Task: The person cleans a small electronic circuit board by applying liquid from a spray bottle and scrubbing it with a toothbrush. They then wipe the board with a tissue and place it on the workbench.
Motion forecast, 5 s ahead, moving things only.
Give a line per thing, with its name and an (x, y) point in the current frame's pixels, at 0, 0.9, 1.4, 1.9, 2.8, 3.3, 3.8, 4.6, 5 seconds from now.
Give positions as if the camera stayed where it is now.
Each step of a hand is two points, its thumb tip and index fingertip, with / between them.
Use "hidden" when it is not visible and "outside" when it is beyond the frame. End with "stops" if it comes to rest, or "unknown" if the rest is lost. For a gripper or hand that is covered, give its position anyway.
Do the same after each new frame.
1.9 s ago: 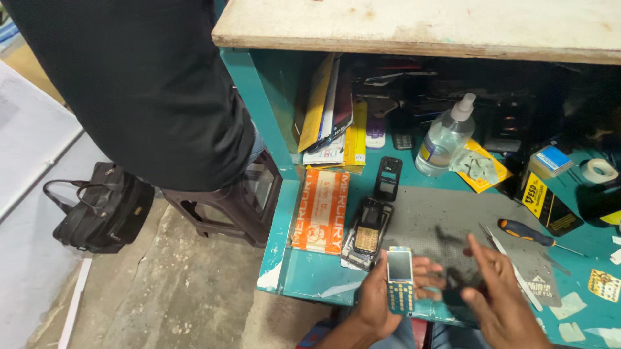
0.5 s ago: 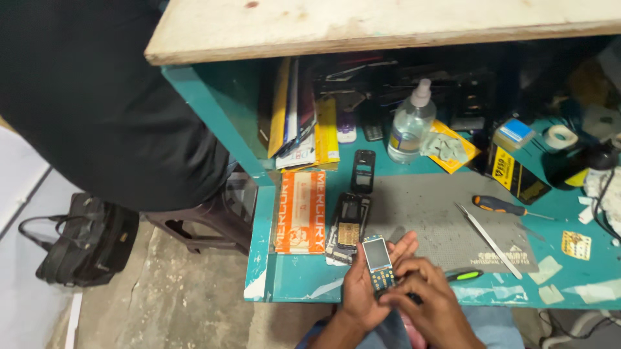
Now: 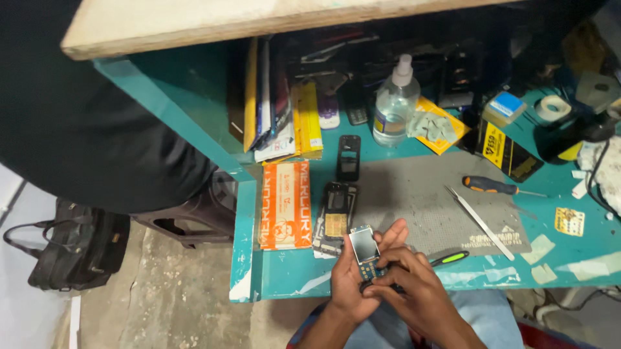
green and black toothbrush: (432, 263) (408, 247) (411, 244) (408, 250) (423, 258) (427, 258) (424, 267) (417, 306) (419, 309)
left hand: (344, 235)/(378, 240) (337, 230)/(373, 239) (341, 230)/(375, 238) (338, 232)/(373, 233) (342, 233)/(375, 234) (347, 233)/(380, 238) (347, 232)/(379, 245) (345, 231)/(378, 243) (338, 234)/(393, 238)
right hand: (373, 292)/(381, 282) (366, 261)/(376, 256) (365, 261)/(376, 253) (368, 270)/(384, 258) (386, 280)/(392, 265) (390, 274)/(395, 263) (404, 280)/(412, 259) (409, 283)/(407, 273) (410, 285)/(405, 272)

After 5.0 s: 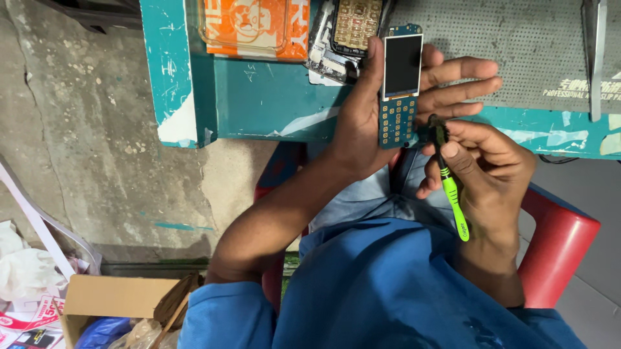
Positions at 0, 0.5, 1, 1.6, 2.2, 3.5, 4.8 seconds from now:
phone circuit board with screen: (401, 87) (402, 90) (394, 81) (382, 81) (386, 83) (384, 89) (391, 91)
green and black toothbrush: (448, 178) (430, 141) (421, 127) (415, 157) (415, 169) (391, 146) (390, 148)
left hand: (363, 48)/(463, 70) (367, 45)/(436, 87) (357, 38)/(425, 73) (341, 41)/(411, 66) (346, 46)/(414, 69) (343, 52)/(409, 74) (352, 45)/(423, 66)
right hand: (449, 147)/(445, 125) (437, 133)/(440, 122) (432, 128)/(431, 118) (404, 133)/(413, 125) (405, 141)/(411, 130) (393, 152)/(398, 146) (387, 152)/(393, 144)

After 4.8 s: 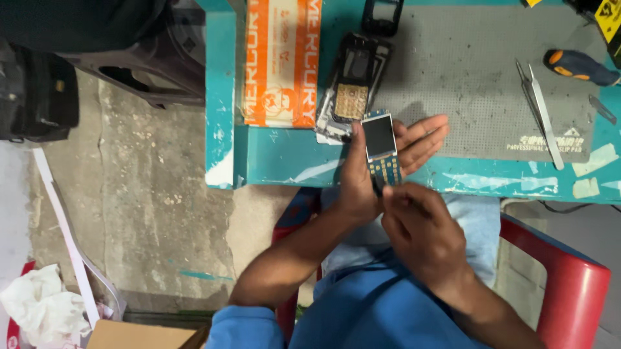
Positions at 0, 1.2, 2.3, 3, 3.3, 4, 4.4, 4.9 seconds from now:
phone circuit board with screen: (381, 151) (375, 149) (396, 155) (412, 155) (413, 157) (405, 157) (398, 154) (398, 159)
green and black toothbrush: (384, 195) (382, 190) (455, 211) (471, 210) (469, 212) (507, 118) (473, 98) (473, 98)
left hand: (350, 120)/(403, 133) (346, 121)/(397, 139) (353, 139)/(422, 127) (436, 183)/(438, 127) (428, 177)/(440, 128) (413, 184)/(419, 126) (404, 179)/(408, 122) (402, 187)/(410, 133)
right hand: (383, 198)/(386, 191) (384, 197)/(385, 189) (438, 186)/(460, 167) (453, 183)/(484, 166) (451, 185)/(481, 166) (480, 123)/(535, 77) (596, 137)/outside (583, 171)/(584, 144)

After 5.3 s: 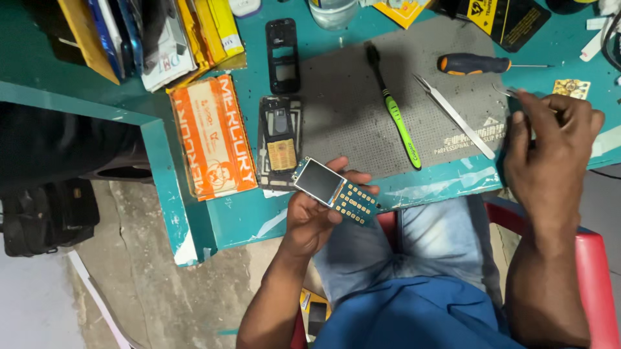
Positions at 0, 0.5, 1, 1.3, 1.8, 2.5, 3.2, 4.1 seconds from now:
phone circuit board with screen: (336, 192) (335, 187) (335, 185) (333, 186) (333, 181) (351, 151) (356, 157) (351, 156)
white and yellow keypad contact sheet: (571, 90) (571, 90) (571, 90) (576, 111) (587, 118) (521, 146) (494, 189) (416, 215)
left hand: (339, 215)/(343, 159) (337, 213)/(342, 160) (335, 209)/(340, 157) (334, 210)/(339, 158) (334, 202)/(337, 151) (340, 162)/(330, 139) (349, 173)/(342, 150) (398, 217)/(411, 186)
right hand: (523, 125)/(521, 107) (531, 114)/(533, 102) (594, 123)/(614, 105) (581, 115)/(600, 101) (601, 125)/(614, 120) (538, 139)/(546, 131) (504, 196)/(511, 206) (436, 207)/(449, 210)

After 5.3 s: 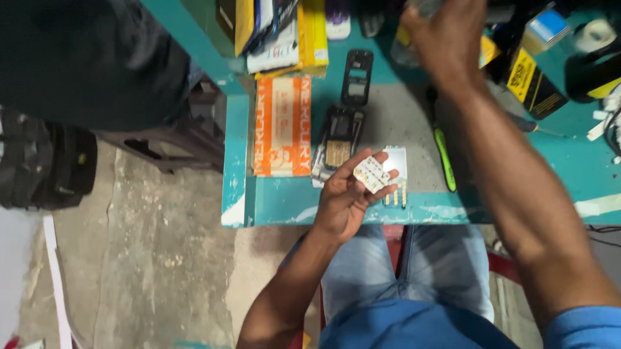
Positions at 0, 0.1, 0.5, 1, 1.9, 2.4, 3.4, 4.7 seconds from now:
white and yellow keypad contact sheet: (372, 174) (370, 169) (380, 179) (419, 202) (419, 203) (429, 217) stops
clear spray bottle: (412, 34) (435, 67) (547, 226) (446, 264) (446, 272) (455, 288) (491, 285) (455, 291)
left hand: (359, 184)/(368, 151) (358, 183)/(367, 150) (373, 189)/(380, 156) (412, 214)/(422, 176) (408, 216)/(421, 182) (415, 229)/(434, 195) (419, 226)/(431, 190) (425, 234)/(434, 196)

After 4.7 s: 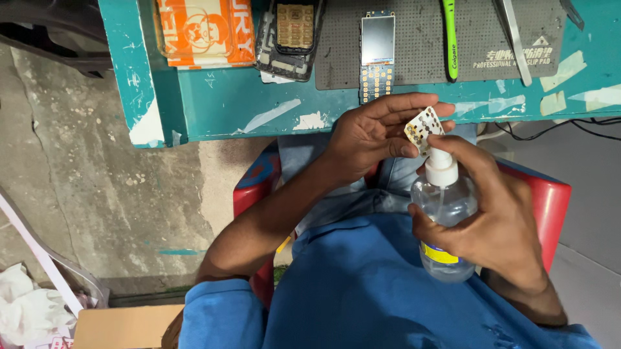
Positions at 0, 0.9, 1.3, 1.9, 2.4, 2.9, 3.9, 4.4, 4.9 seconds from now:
white and yellow keypad contact sheet: (424, 130) (423, 132) (409, 129) (390, 141) (410, 135) (407, 139) (412, 110) (417, 117) (419, 120)
clear spray bottle: (444, 215) (466, 221) (612, 167) outside outside outside (540, 182) (445, 193) (446, 197)
left hand: (414, 155)/(429, 104) (411, 153)/(429, 102) (398, 152)/(412, 97) (387, 153)/(395, 112) (401, 153)/(413, 104) (398, 156)/(409, 106) (404, 138)/(410, 73) (408, 141)/(416, 82) (410, 143)/(416, 89)
right hand: (414, 214)/(437, 138) (489, 227)/(487, 134) outside outside outside outside (512, 183)/(584, 137) (415, 194)/(445, 118) (415, 193)/(443, 123)

